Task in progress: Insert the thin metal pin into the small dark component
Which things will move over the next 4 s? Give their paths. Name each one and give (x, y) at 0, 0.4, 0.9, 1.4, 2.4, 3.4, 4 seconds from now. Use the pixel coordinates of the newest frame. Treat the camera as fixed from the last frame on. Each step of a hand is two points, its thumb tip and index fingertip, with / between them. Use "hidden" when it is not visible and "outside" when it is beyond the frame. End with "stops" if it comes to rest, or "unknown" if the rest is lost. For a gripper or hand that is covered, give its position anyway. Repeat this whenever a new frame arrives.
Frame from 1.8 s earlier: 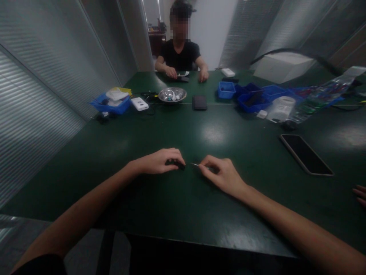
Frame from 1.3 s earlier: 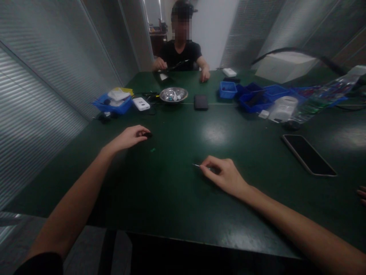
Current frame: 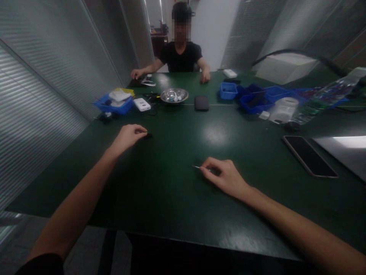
small dark component: (149, 135) (150, 136) (150, 135) (150, 136) (189, 164) (188, 166) (185, 167)
left hand: (147, 134)/(147, 133) (149, 137)/(149, 134) (149, 137)/(149, 136) (150, 137)/(151, 136) (188, 167)/(192, 164) (189, 171)/(192, 168) (183, 169)/(191, 169)

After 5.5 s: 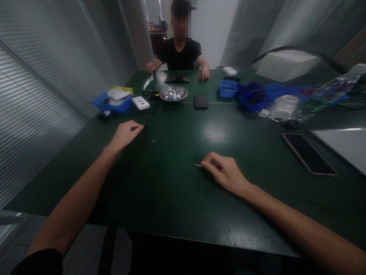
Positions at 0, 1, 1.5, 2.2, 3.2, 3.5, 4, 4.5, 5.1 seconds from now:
small dark component: (144, 127) (143, 129) (143, 129) (143, 128) (183, 154) (189, 163) (188, 163) (183, 164) (142, 130)
left hand: (145, 129)/(145, 129) (145, 129)/(144, 127) (142, 127)/(142, 126) (143, 128)/(141, 127) (179, 157)/(184, 157) (188, 168)/(192, 165) (189, 169)/(194, 163) (180, 164)/(187, 163) (139, 133)/(140, 127)

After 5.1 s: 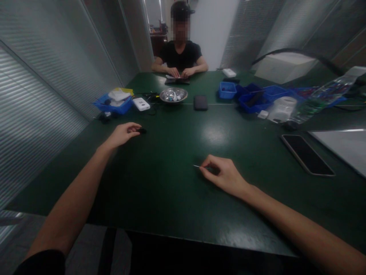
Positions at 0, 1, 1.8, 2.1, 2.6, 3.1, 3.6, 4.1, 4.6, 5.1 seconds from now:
left hand: (140, 134)/(140, 128) (134, 127)/(136, 126) (139, 126)/(140, 124) (140, 128)/(140, 125) (140, 129)/(141, 126) (141, 131)/(142, 128) (142, 132)/(142, 128) (141, 130)/(143, 131) (143, 130)/(146, 131) (145, 131)/(147, 131)

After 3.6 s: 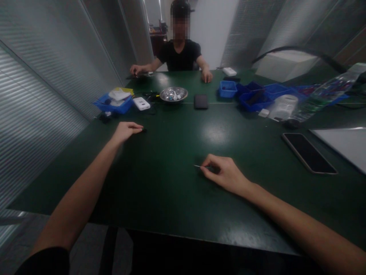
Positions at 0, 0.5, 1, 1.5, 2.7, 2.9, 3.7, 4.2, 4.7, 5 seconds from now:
small dark component: (143, 130) (143, 130) (145, 129) (145, 129) (191, 167) (191, 167) (190, 167) (174, 164) (143, 134) (143, 134)
left hand: (143, 131)/(142, 127) (142, 129)/(144, 130) (144, 129)/(147, 130) (146, 130)/(148, 130) (191, 171)/(194, 168) (191, 171)/(194, 168) (192, 172)/(194, 170) (172, 164)/(178, 166) (142, 137)/(144, 133) (139, 140)/(138, 136)

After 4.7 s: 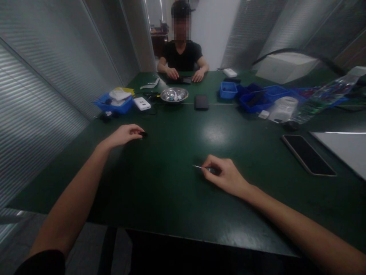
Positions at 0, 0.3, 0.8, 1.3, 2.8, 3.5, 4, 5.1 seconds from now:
left hand: (142, 137)/(145, 133) (139, 140)/(139, 136) (141, 141)/(144, 139) (140, 131)/(138, 130) (142, 124)/(144, 121) (141, 127)/(141, 124) (144, 131)/(144, 128) (143, 131)/(144, 132)

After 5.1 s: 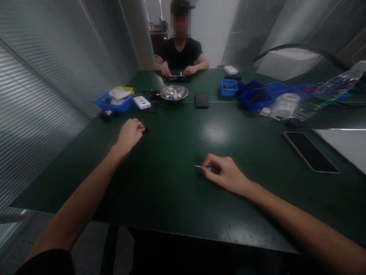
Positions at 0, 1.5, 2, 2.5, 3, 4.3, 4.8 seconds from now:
small dark component: (145, 129) (145, 129) (143, 129) (183, 154) (191, 164) (176, 162) (148, 136)
left hand: (143, 130)/(144, 131) (145, 130)/(145, 130) (146, 131)/(144, 128) (182, 156)/(183, 154) (190, 168)/(193, 166) (174, 161)/(181, 163) (147, 139)/(146, 134)

